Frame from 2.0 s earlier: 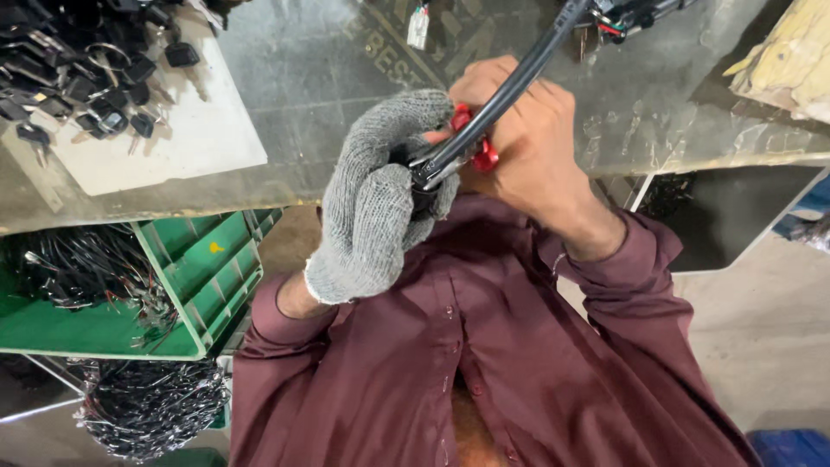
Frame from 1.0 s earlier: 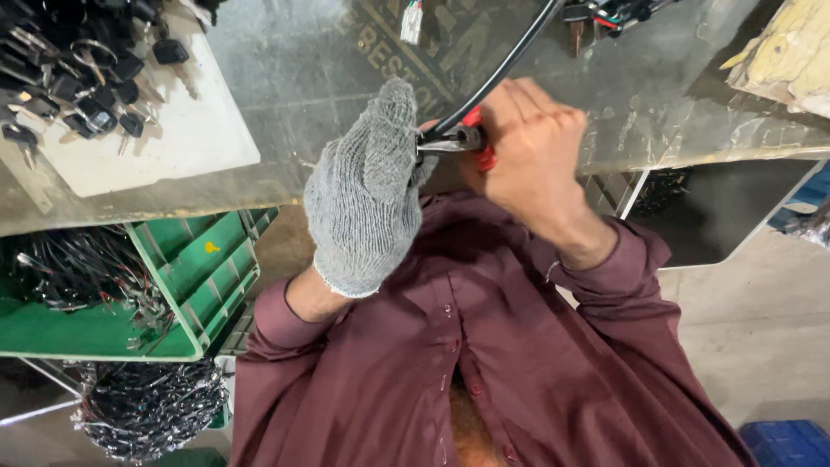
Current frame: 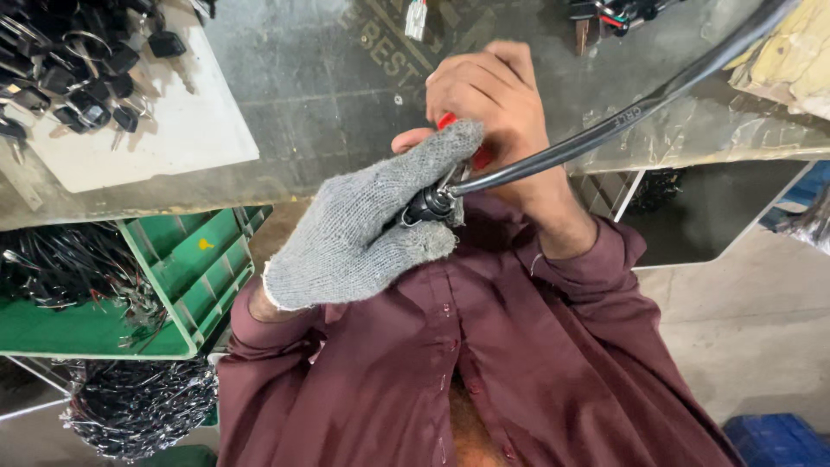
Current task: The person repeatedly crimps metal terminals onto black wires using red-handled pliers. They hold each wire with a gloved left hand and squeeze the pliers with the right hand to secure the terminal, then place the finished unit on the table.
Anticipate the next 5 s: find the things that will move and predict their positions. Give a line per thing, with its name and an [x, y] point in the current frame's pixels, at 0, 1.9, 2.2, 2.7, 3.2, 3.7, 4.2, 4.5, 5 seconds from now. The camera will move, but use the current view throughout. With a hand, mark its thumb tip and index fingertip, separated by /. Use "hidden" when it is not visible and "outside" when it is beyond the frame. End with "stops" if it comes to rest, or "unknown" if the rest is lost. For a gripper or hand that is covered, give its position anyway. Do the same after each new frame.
red-handled pliers: [467, 145] [472, 64] stops
black cable with key switch: hidden [615, 56] [445, 76] [343, 170] [292, 162] [564, 221] [345, 119] [297, 169] [311, 177]
left hand: [449, 243]/[461, 132] [477, 139]/[445, 17] [434, 179]/[441, 137] [385, 183]/[379, 160] [383, 196]/[391, 164] [519, 229]/[525, 203] [408, 123]/[391, 94] [413, 166]/[392, 142] [439, 158]/[419, 130]
right hand: [412, 151]/[456, 127] [596, 48]/[639, 16] [511, 40]/[460, 26] [378, 224]/[371, 184] [427, 201]/[438, 134] [806, 219]/[777, 214] [428, 146]/[430, 94] [441, 159]/[443, 89] [448, 149]/[441, 107]

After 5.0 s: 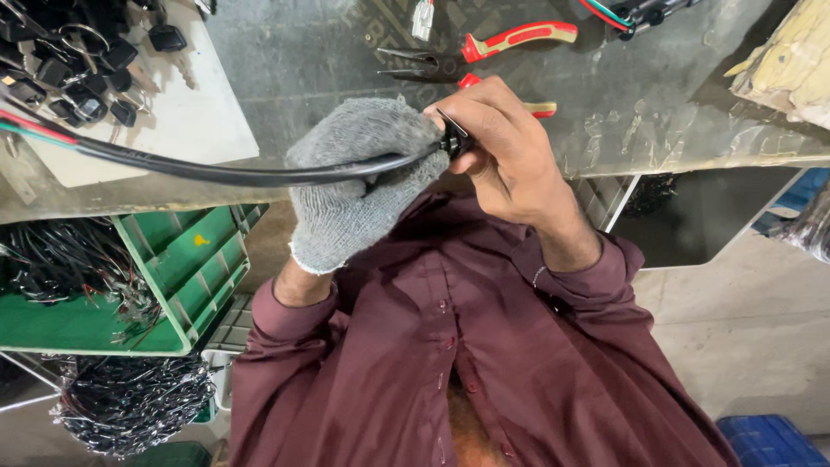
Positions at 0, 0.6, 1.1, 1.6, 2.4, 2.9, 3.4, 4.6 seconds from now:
red-handled pliers: [475, 62] [475, 62] [475, 62] [475, 62] [475, 62] [475, 62] [475, 62] [455, 129]
black cable with key switch: [311, 175] [336, 107] [330, 110] [317, 168] [420, 146] [446, 112] [386, 79] [467, 109]
left hand: [440, 159]/[421, 130] [423, 140]/[408, 99] [443, 172]/[445, 113] [416, 232]/[427, 193] [406, 181]/[399, 87] [420, 144]/[418, 94] [368, 149]/[391, 131] [399, 219]/[385, 105]
right hand: [449, 150]/[443, 108] [437, 154]/[446, 101] [445, 162]/[423, 143] [430, 213]/[409, 212] [454, 139]/[413, 92] [454, 127]/[460, 103] [427, 98]/[461, 8] [402, 142]/[451, 118]

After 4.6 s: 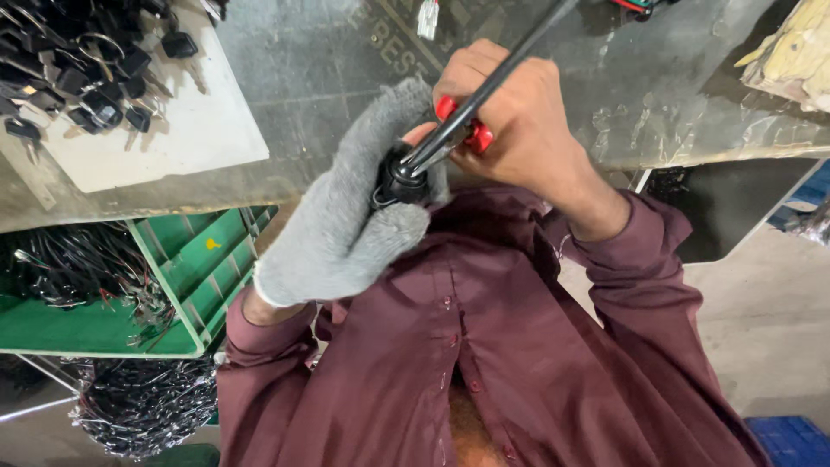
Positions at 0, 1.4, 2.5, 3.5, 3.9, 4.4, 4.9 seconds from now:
red-handled pliers: [462, 127] [468, 141] [466, 149] [487, 59] stops
black cable with key switch: [473, 106] [455, 113] [518, 147] hidden hidden hidden hidden
black cable with key switch: hidden hidden hidden hidden [634, 52] [368, 182] [513, 200]
left hand: [408, 218]/[392, 105] [431, 175]/[379, 101] [438, 230]/[434, 132] [433, 116]/[408, 39] [437, 118]/[451, 90] [393, 166]/[352, 116] [506, 239]/[506, 213]
right hand: [409, 142]/[457, 117] [421, 130]/[462, 115] [398, 154]/[457, 130] outside [663, 40]/[583, 82] [368, 211]/[375, 183] outside/[664, 279]

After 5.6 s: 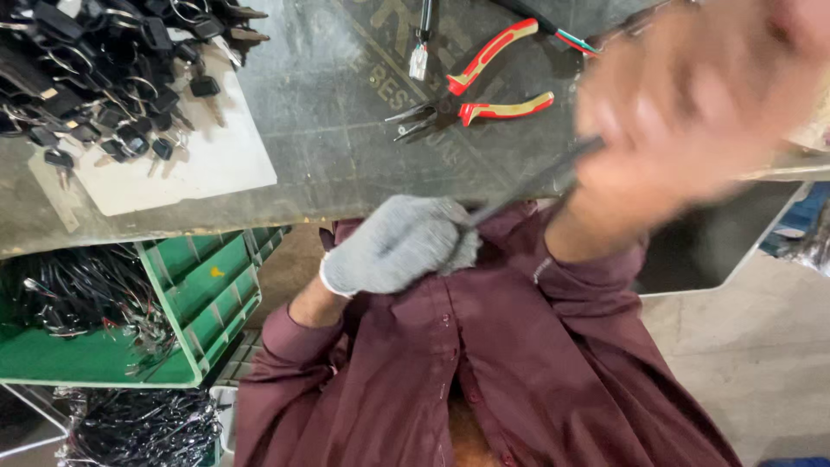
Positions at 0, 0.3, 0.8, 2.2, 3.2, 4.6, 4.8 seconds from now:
red-handled pliers: [469, 99] [469, 99] [469, 99] [469, 99] [456, 143] [451, 159] [456, 176]
black cable with key switch: [525, 188] [338, 140] [307, 181] [408, 99] [477, 137] [434, 120] [493, 171]
left hand: [449, 234]/[467, 241] [391, 164]/[384, 133] [421, 169]/[383, 141] [416, 160]/[427, 131] [399, 185]/[385, 126] [414, 189]/[393, 124] [428, 241]/[436, 148]
right hand: [810, 77]/[702, 96] [414, 197]/[396, 164] [444, 167]/[425, 126] [434, 164]/[437, 120] [429, 155]/[454, 129] [431, 172]/[456, 144] [432, 165]/[449, 147]

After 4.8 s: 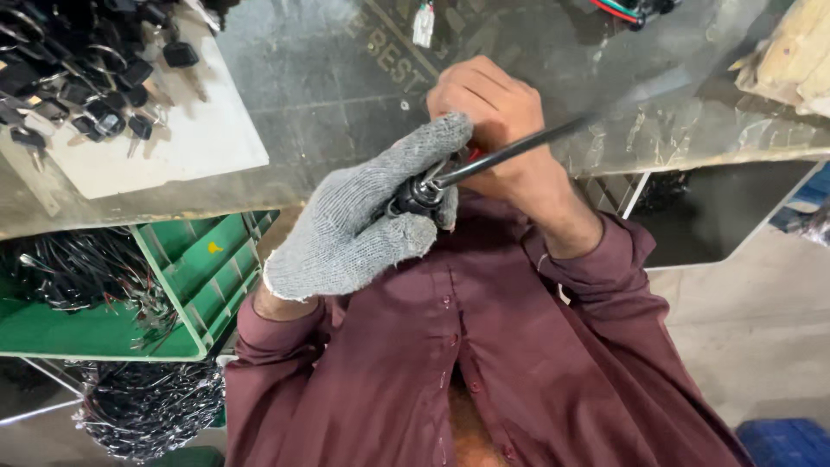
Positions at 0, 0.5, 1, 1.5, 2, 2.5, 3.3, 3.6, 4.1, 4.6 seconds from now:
red-handled pliers: [464, 156] [463, 102] [494, 66] stops
black cable with key switch: [506, 153] [329, 130] hidden hidden hidden hidden hidden hidden hidden hidden
black cable with key switch: [617, 10] [617, 10] [650, 0] [646, 71] [360, 202] [537, 240] [306, 111] [303, 169] [320, 134] [342, 85]
left hand: [434, 229]/[443, 125] [370, 144]/[325, 75] [379, 108]/[330, 34] [454, 154]/[472, 110] [367, 172]/[354, 135] [459, 201]/[472, 189] [398, 110]/[395, 85] [415, 165]/[349, 94] [438, 148]/[406, 113] [410, 152]/[364, 83]
right hand: [437, 141]/[456, 121] [452, 123]/[469, 76] outside [738, 32]/[661, 53] [364, 207]/[385, 189] [580, 255]/[502, 260] [441, 141]/[430, 112] [441, 163]/[444, 106] [433, 150]/[443, 100] [438, 143]/[436, 112]

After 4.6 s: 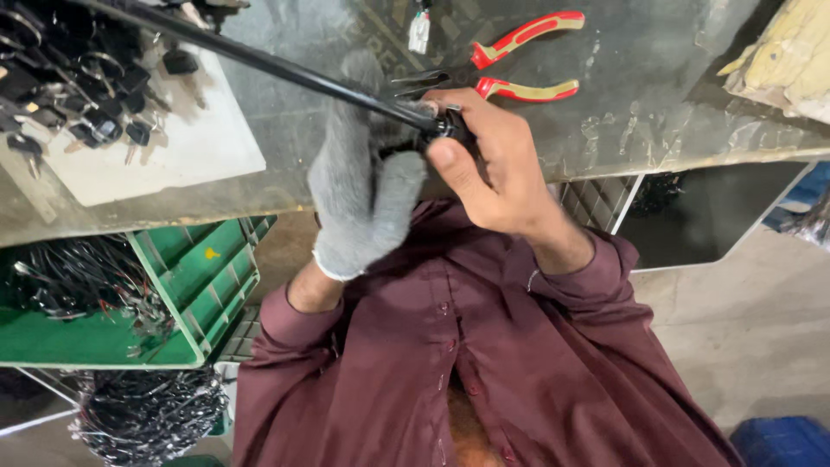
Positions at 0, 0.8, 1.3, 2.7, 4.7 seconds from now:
red-handled pliers: [490, 71] [490, 71] [490, 71] [456, 138] [560, 39]
black cable with key switch: [340, 91] [312, 162] [301, 64] [435, 108] hidden
left hand: [407, 156]/[361, 89] [416, 194]/[423, 173] [332, 120]/[330, 70] [423, 179]/[373, 114] [325, 72]/[281, 0]
right hand: [435, 147]/[432, 116] [422, 209]/[388, 155] [431, 136]/[495, 36] [441, 148]/[453, 114] [362, 49]/[406, 4]

